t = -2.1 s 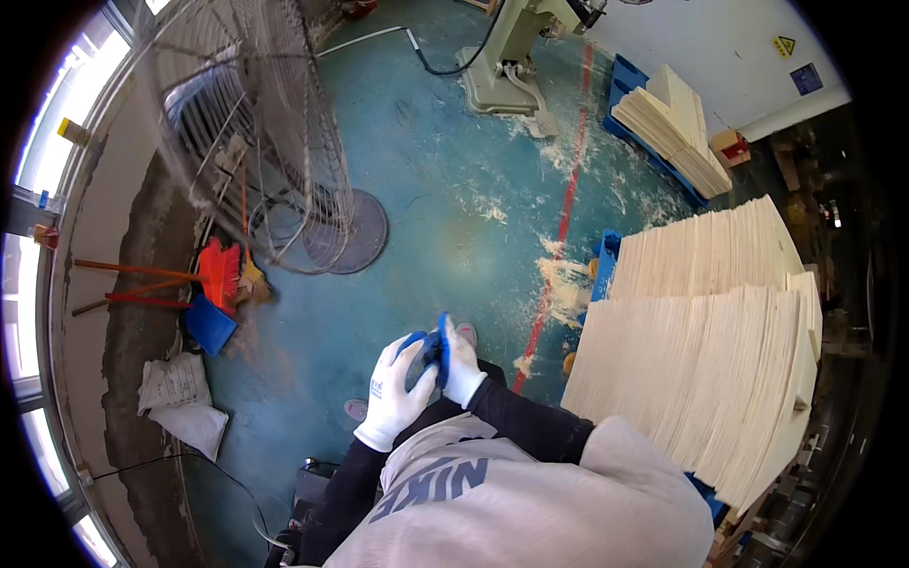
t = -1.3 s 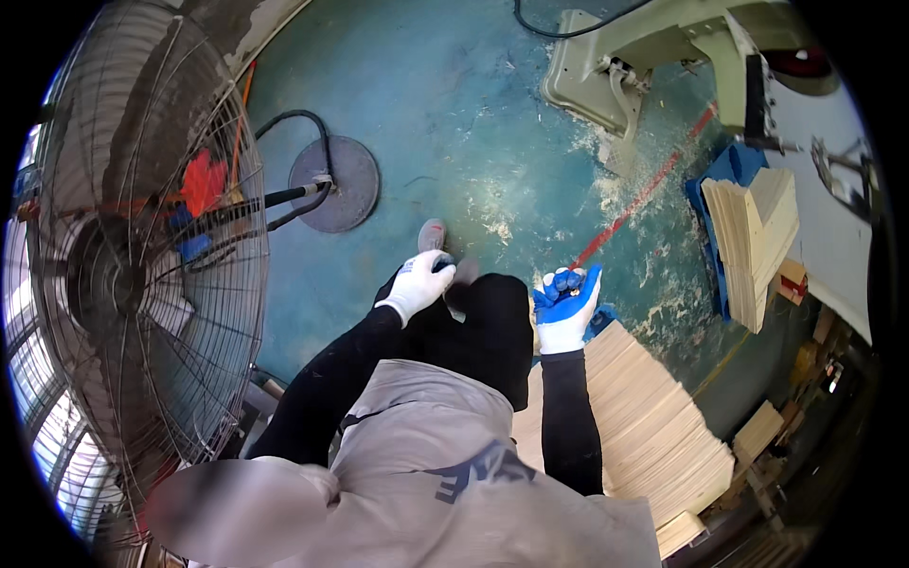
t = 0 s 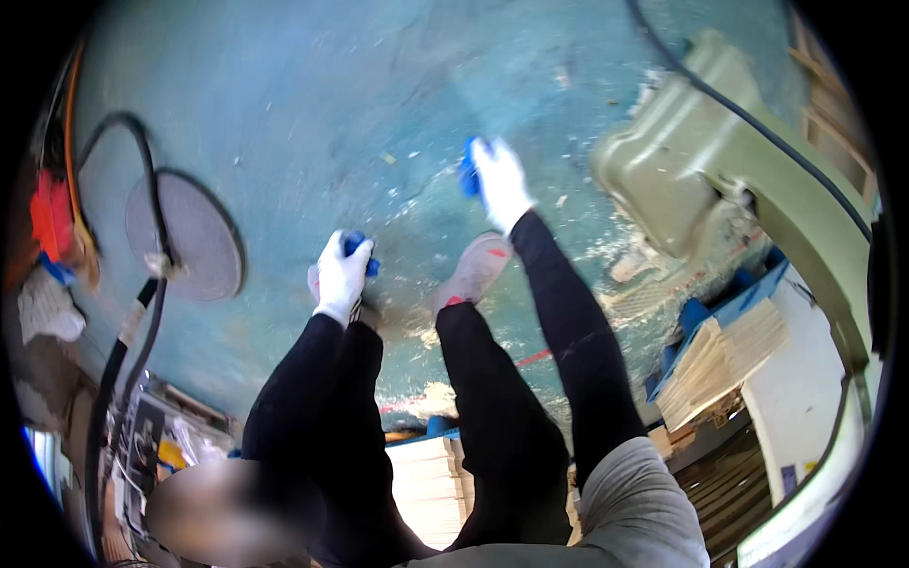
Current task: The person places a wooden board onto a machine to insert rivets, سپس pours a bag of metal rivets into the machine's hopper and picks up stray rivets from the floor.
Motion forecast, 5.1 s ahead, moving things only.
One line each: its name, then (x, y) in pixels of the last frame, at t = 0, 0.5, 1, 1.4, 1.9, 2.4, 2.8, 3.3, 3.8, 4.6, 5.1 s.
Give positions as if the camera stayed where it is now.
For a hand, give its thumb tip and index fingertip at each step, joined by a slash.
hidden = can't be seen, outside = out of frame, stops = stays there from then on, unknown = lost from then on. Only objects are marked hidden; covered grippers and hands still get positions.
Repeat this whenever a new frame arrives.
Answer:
left hand: (368, 245)/(362, 246) (670, 312)/(693, 250) (611, 85)/(609, 70) (625, 91)/(630, 78) (626, 70)/(617, 61) outside outside outside (131, 22)/(120, 29) unknown
right hand: (465, 147)/(465, 155) (647, 194)/(618, 187) (597, 121)/(596, 128) (577, 101)/(584, 111) (614, 105)/(608, 108) outside outside outside unknown

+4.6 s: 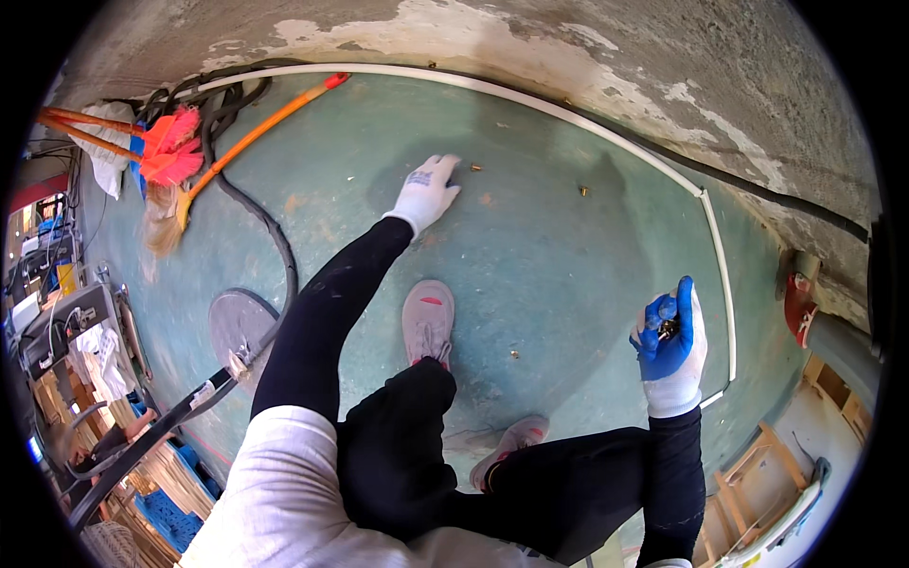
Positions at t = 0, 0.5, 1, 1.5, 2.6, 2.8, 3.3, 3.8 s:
handful of brass rivets: (669, 328) (641, 288) (547, 239) (562, 163) (505, 138) (551, 168) (635, 221) (633, 193)
left hand: (458, 187)/(456, 169) (584, 229)/(585, 209) (378, 237)/(370, 203) (273, 120)/(261, 119) (431, 87)/(431, 70) (417, 76)/(413, 72) (446, 77)/(433, 75) (611, 155)/(620, 133)
right hand: (692, 285)/(673, 316) (664, 251)/(639, 265) (562, 190)/(552, 221) (574, 123)/(557, 144) (518, 94)/(498, 120) (568, 110)/(543, 141) (669, 166)/(632, 198) (647, 169)/(640, 160)

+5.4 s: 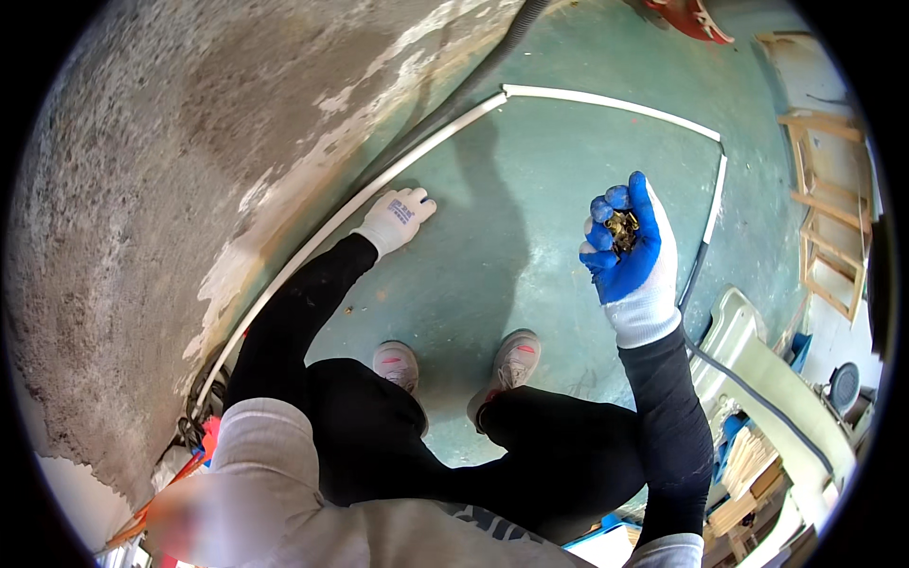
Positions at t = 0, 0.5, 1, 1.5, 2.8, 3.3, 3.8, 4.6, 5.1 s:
handful of brass rivets: (622, 230) (595, 152) (706, 231) (733, 261) hidden hidden hidden hidden hidden
left hand: (417, 217)/(422, 214) (628, 185)/(650, 140) (737, 264)/(750, 240) (594, 49)/(583, 32) unknown
right hand: (644, 178)/(620, 202) (641, 115)/(610, 114) (728, 212)/(715, 218) (746, 246)/(740, 253) unknown

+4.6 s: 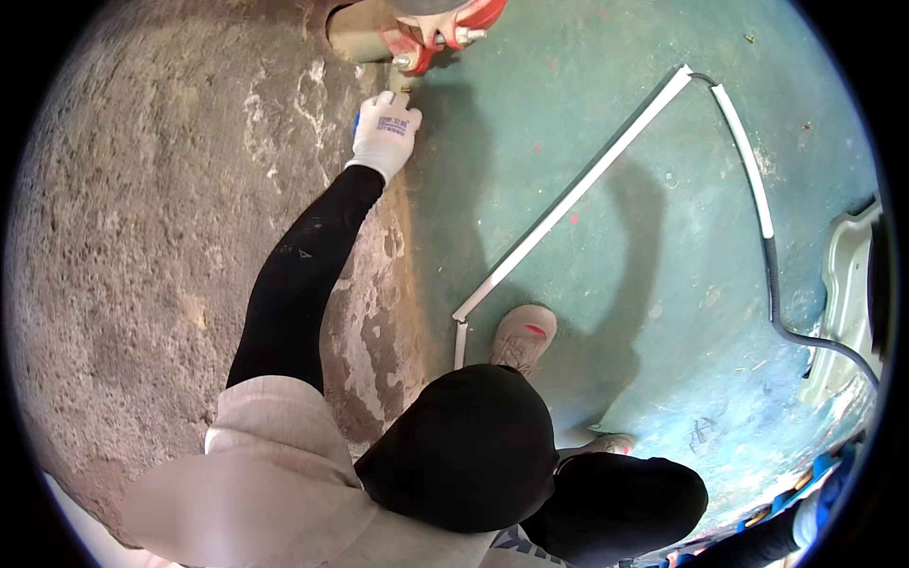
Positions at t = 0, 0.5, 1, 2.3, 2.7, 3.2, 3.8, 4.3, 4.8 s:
handful of brass rivets: hidden hidden hidden (837, 243) (824, 222) (825, 239) (831, 224) (831, 127) hidden
left hand: (410, 124)/(410, 123) (468, 122)/(465, 114) (815, 275)/(832, 264) (811, 143)/(810, 141) (796, 111)/(794, 106) (766, 78)/(767, 69) (780, 86)/(778, 80) unknown
right hand: (837, 443)/(843, 402) (840, 339)/(820, 335) (813, 232)/(803, 223) (847, 228)/(840, 230) (836, 205)/(825, 206) (838, 221)/(827, 223) (843, 206)/(832, 209) unknown

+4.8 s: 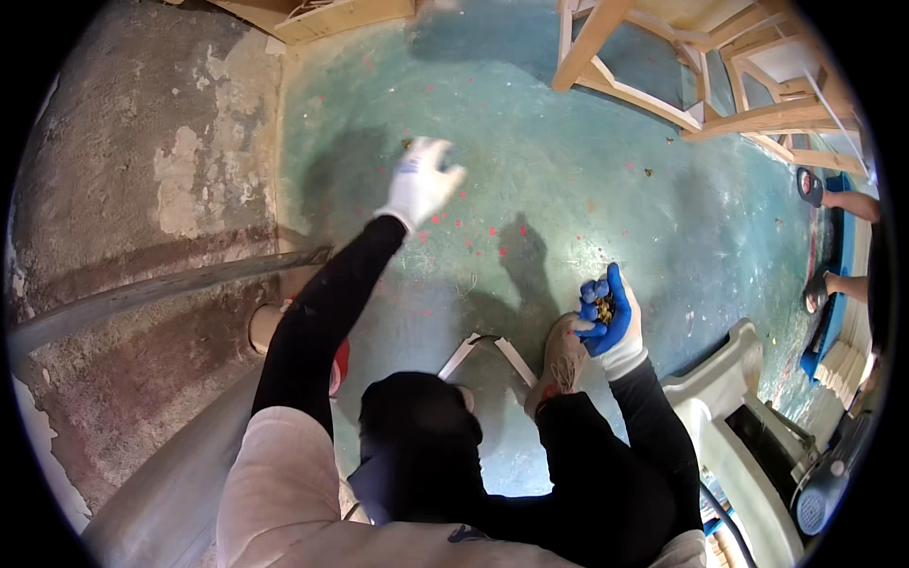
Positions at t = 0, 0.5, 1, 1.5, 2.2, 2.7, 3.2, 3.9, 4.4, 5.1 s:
handful of brass rivets: (604, 308) (615, 343) (676, 343) (675, 352) (676, 349) (700, 292) (720, 223) (767, 262) (787, 262) (819, 325)
left hand: (460, 171)/(451, 148) (422, 149)/(424, 143) (475, 170)/(474, 149) (636, 172)/(634, 155) (681, 229)/(682, 218) (768, 293)/(780, 272) unknown
right hand: (619, 268)/(609, 293) (629, 310)/(614, 326) (696, 312)/(683, 327) (692, 329)/(682, 339) (690, 329)/(680, 333) (749, 234)/(734, 219) (726, 196)/(720, 206) (781, 246)/(774, 247) (799, 264)/(796, 260) (824, 325)/(824, 320)

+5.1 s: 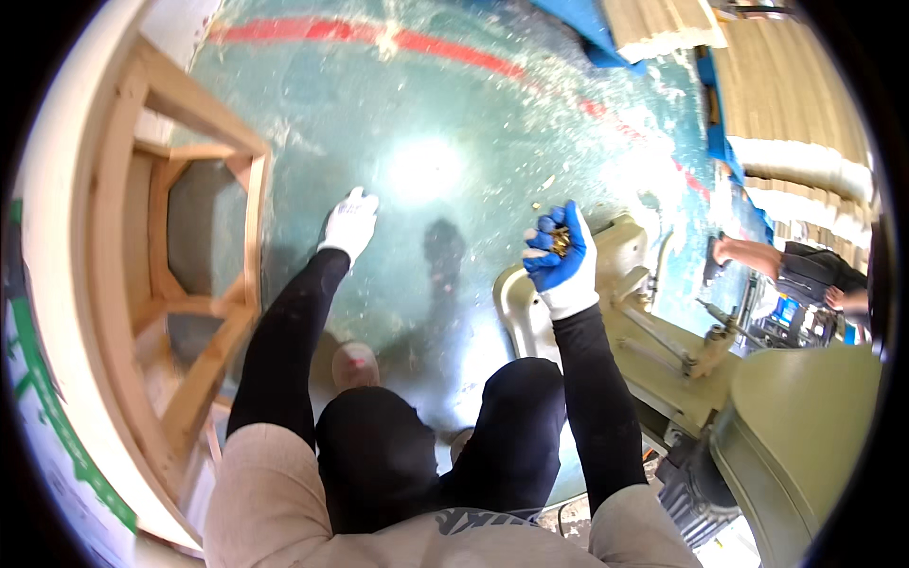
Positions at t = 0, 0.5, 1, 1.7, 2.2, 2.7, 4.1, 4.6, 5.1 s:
handful of brass rivets: (560, 240) (518, 111) (611, 110) (695, 121) (707, 188) (674, 219) (538, 268) (632, 244) hidden
left hand: (369, 213)/(366, 206) (494, 51)/(487, 44) outside (563, 52)/(559, 50) (557, 80)/(555, 76) (596, 108)/(598, 107) (522, 206)/(516, 218) (666, 207)/(668, 212) (748, 189)/(746, 190)
right hand: (569, 201)/(558, 215) (530, 75)/(511, 83) outside (708, 122)/(705, 119) (716, 195)/(715, 186) (683, 229)/(681, 219) (543, 294)/(548, 275) (641, 266)/(640, 249) (723, 195)/(726, 188)

